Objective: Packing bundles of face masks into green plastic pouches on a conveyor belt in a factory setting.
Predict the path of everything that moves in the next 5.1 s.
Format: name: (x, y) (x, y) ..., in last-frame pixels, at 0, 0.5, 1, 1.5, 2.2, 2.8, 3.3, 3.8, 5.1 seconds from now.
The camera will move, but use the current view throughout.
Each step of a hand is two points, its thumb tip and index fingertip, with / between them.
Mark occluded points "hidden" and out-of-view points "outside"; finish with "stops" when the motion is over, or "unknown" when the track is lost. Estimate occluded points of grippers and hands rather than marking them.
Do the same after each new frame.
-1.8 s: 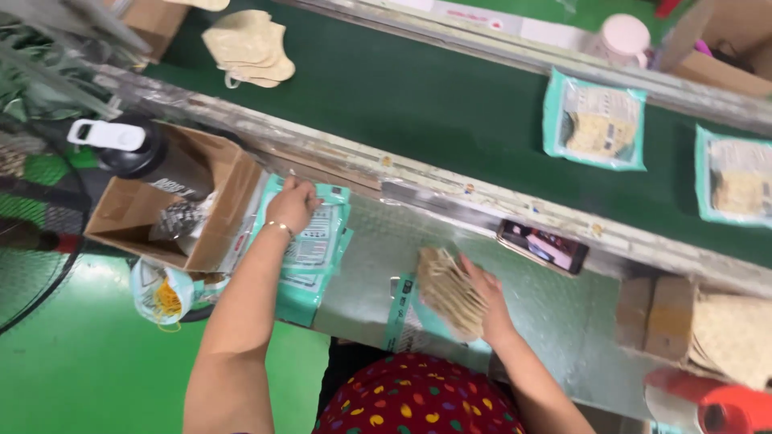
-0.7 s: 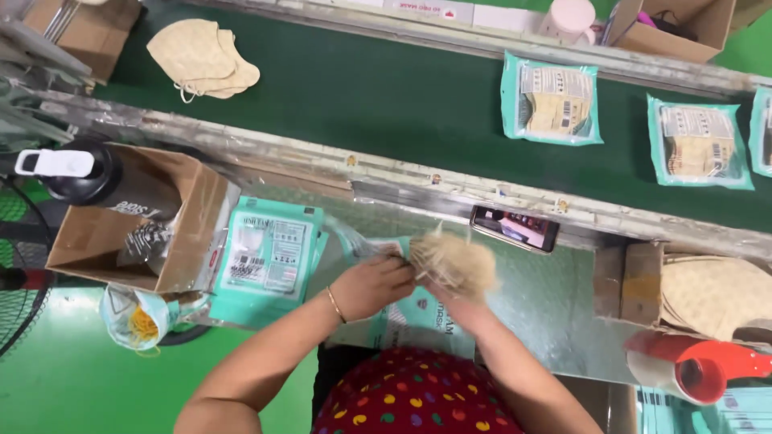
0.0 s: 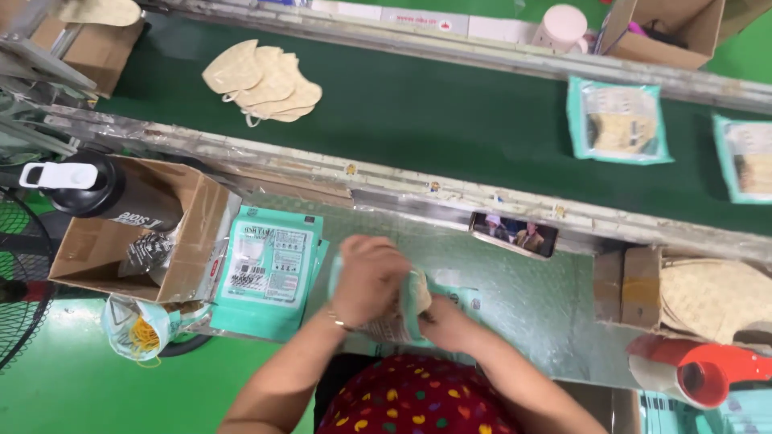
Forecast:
bundle of beige face masks: (408, 301) (392, 319) (390, 302) (567, 130) stops
green plastic pouch: (380, 301) (397, 319) (394, 294) (552, 121) stops
bundle of beige face masks: (265, 82) (265, 82) (265, 82) (294, 72) (420, 256) (409, 279) (430, 261) (420, 268) (386, 311)
green plastic pouch: (270, 259) (270, 259) (270, 259) (270, 259) (270, 259) (251, 258) (316, 250) (366, 294) (385, 307)
left hand: (400, 274)/(409, 271) (411, 282)/(407, 276) (391, 257)/(389, 252) (316, 114)/(306, 88) (422, 302)/(413, 232) (284, 225)/(277, 214) (370, 276)/(378, 268) (377, 260)/(374, 250) (395, 290)/(397, 275)
right hand: (408, 314)/(400, 301) (422, 295)/(423, 274) (438, 286)/(440, 284) (479, 262)/(479, 243) (421, 297)/(429, 251) (424, 291)/(425, 265) (424, 280)/(425, 262) (425, 295)/(420, 277) (422, 293)/(423, 287)

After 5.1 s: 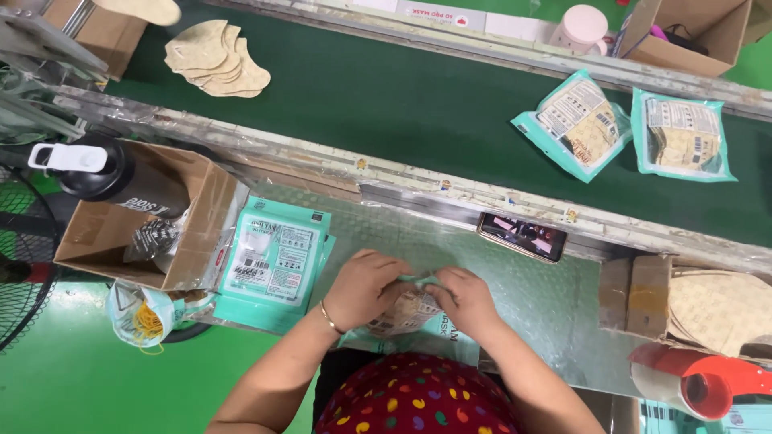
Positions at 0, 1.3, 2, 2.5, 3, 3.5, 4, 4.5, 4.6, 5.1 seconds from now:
bundle of beige face masks: (398, 310) (647, 172) stops
green plastic pouch: (398, 306) (645, 160) stops
bundle of beige face masks: (217, 60) (217, 60) (321, 73) (411, 189) (443, 265) (436, 290) (432, 268) (442, 270) (440, 279) (398, 311)
green plastic pouch: (273, 256) (273, 256) (273, 256) (273, 256) (273, 256) (273, 256) (281, 232) (360, 249) (381, 286) (386, 304)
right hand: (431, 293)/(431, 287) (423, 273)/(425, 268) (425, 275)/(427, 269) (434, 256)/(470, 221) (423, 305)/(451, 250) (420, 293)/(415, 269) (416, 290)/(420, 261) (418, 296)/(415, 278) (416, 302)/(413, 275) (401, 327)/(403, 319)

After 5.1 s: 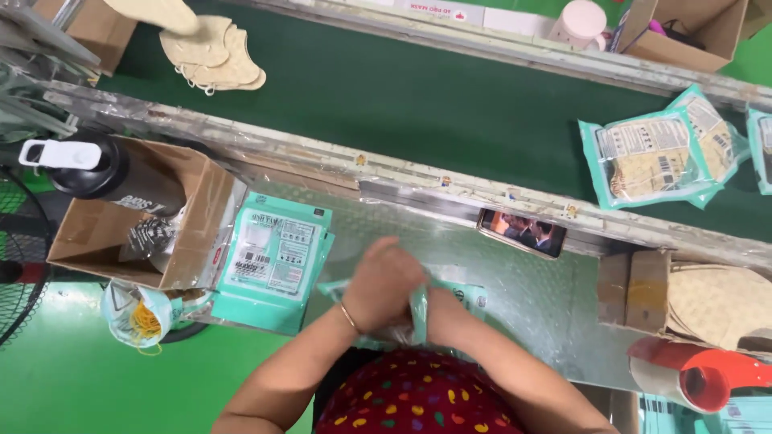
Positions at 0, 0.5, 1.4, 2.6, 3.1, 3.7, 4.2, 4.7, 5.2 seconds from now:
bundle of beige face masks: (401, 313) (395, 308) (500, 172) (695, 196) stops
green plastic pouch: (388, 307) (395, 307) (501, 185) (686, 194) stops
bundle of beige face masks: (214, 55) (214, 55) (214, 55) (214, 55) (362, 106) (427, 285) (414, 291) (421, 274) (451, 246)
green plastic pouch: (274, 250) (274, 250) (274, 250) (274, 250) (274, 250) (274, 250) (282, 236) (283, 239) (340, 246)
left hand: (406, 279)/(409, 277) (408, 288)/(400, 282) (360, 239)/(355, 212) (310, 159)/(295, 125) (356, 135)/(359, 124) (410, 325)/(405, 258) (301, 201)/(295, 191) (298, 211)/(290, 202) (373, 282)/(386, 273)
right hand: (403, 327)/(405, 319) (411, 293)/(408, 274) (509, 232)/(500, 231) (426, 274)/(428, 269) (434, 265)/(449, 240) (419, 311)/(451, 251) (423, 290)/(420, 257) (424, 285)/(424, 260) (427, 274)/(428, 254)

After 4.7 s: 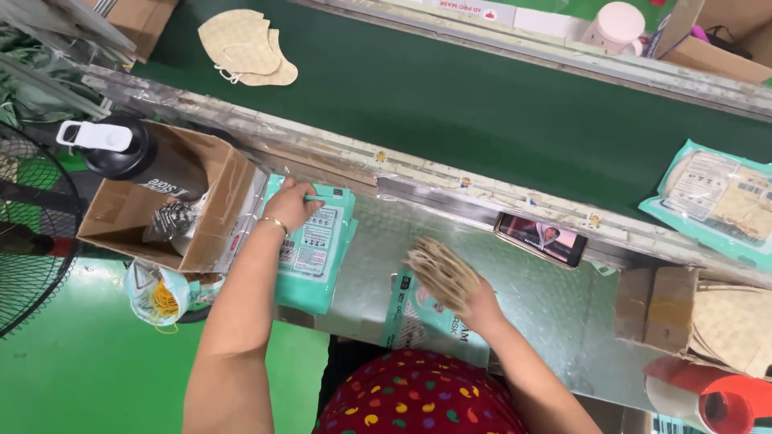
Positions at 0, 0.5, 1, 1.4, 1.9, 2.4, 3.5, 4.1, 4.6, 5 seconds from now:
bundle of beige face masks: (444, 275) (476, 249) (445, 264) (416, 299) (410, 307) (414, 318) outside stops
green plastic pouch: (308, 231) (374, 244) (406, 303) (412, 299) (414, 302) (420, 315) outside stops
bundle of beige face masks: (246, 48) (246, 48) (246, 48) (246, 48) (246, 48) (246, 48) (246, 48) (246, 48) (389, 38) (452, 134)
left hand: (320, 204)/(312, 195) (393, 280)/(406, 272) (396, 250)/(393, 246) (425, 273)/(424, 268) (413, 253)/(405, 249) (419, 287)/(417, 275) (367, 166)/(352, 135) (304, 186)/(282, 160) (395, 108)/(359, 46) (412, 174)/(420, 166)
right hand: (443, 285)/(445, 260) (447, 274)/(448, 254) (440, 287)/(433, 274) (428, 313)/(423, 300) (421, 303)/(423, 273) (431, 297)/(431, 274) (446, 269)/(448, 258) (411, 264)/(412, 256) (461, 264)/(462, 257) (462, 242)/(491, 206)

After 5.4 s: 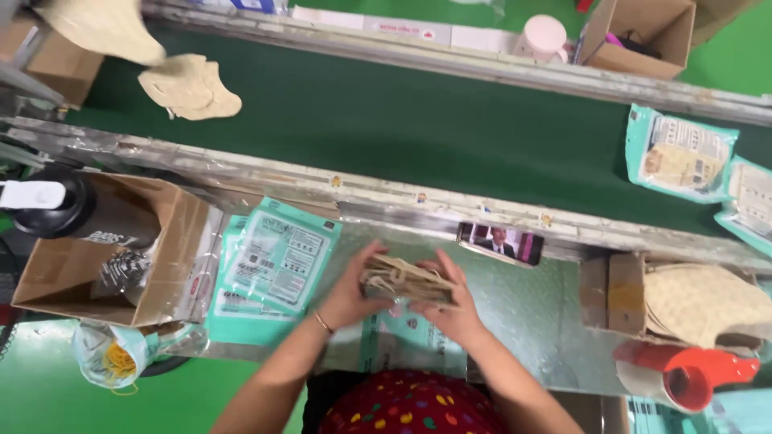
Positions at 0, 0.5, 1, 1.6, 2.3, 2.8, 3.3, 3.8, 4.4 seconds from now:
bundle of beige face masks: (408, 282) (409, 296) (416, 293) (430, 291) (423, 286) (376, 330) (385, 348) (508, 206) (687, 166)
green plastic pouch: (280, 257) (280, 257) (283, 266) (312, 267) (372, 326) (369, 321) (385, 345) (509, 207) (688, 154)
green plastic pouch: hidden hidden hidden (265, 284) (265, 284) (265, 284) (265, 284) (265, 284) (291, 275)
stack of green plastic pouches: (271, 275) (271, 275) (271, 275) (271, 275) (271, 275) (271, 275) (271, 275) (271, 275) (257, 303)
left hand: (393, 307)/(382, 246) (392, 308)/(393, 251) (315, 235)/(309, 222) (346, 258)/(344, 249) (379, 276)/(374, 266) (398, 287)/(392, 283) (406, 310)/(401, 304) (273, 273)/(250, 260) (280, 282)/(255, 249)
right hand: (411, 306)/(427, 258) (410, 320)/(423, 265) (415, 305)/(413, 281) (415, 312)/(412, 286) (417, 304)/(416, 283) (405, 327)/(400, 317) (417, 311)/(415, 304) (505, 260)/(497, 264) (421, 294)/(422, 289)

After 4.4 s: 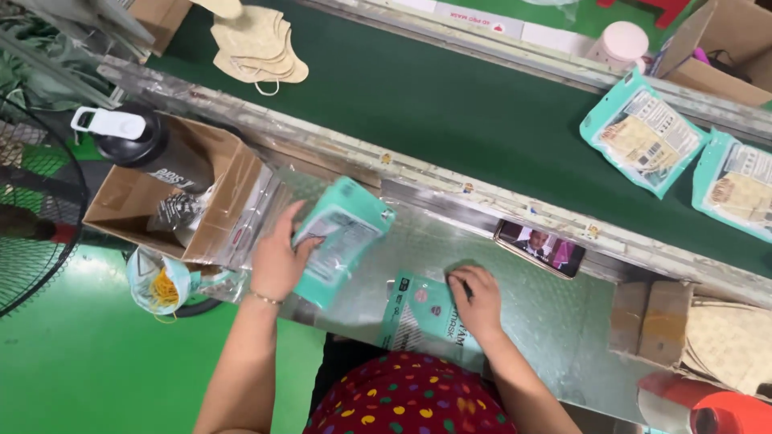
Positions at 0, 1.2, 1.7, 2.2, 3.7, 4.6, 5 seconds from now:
bundle of beige face masks: (258, 47) (356, 71) (455, 270) (441, 288) (448, 269) (412, 314) (422, 300)
green plastic pouch: (339, 235) (342, 227) (342, 227) (342, 227) (402, 298) (419, 309) (425, 292)
left hand: (321, 244)/(302, 208) (383, 110)/(365, 69) (413, 281)/(437, 266) (422, 291)/(423, 236) (404, 251)/(403, 248) (431, 290)/(422, 283) (411, 263)/(406, 248)
right hand: (452, 280)/(454, 275) (455, 281)/(456, 276) (447, 285)/(468, 249) (435, 310)/(457, 255) (444, 299)/(438, 285) (441, 297)/(441, 288) (469, 287)/(471, 285)

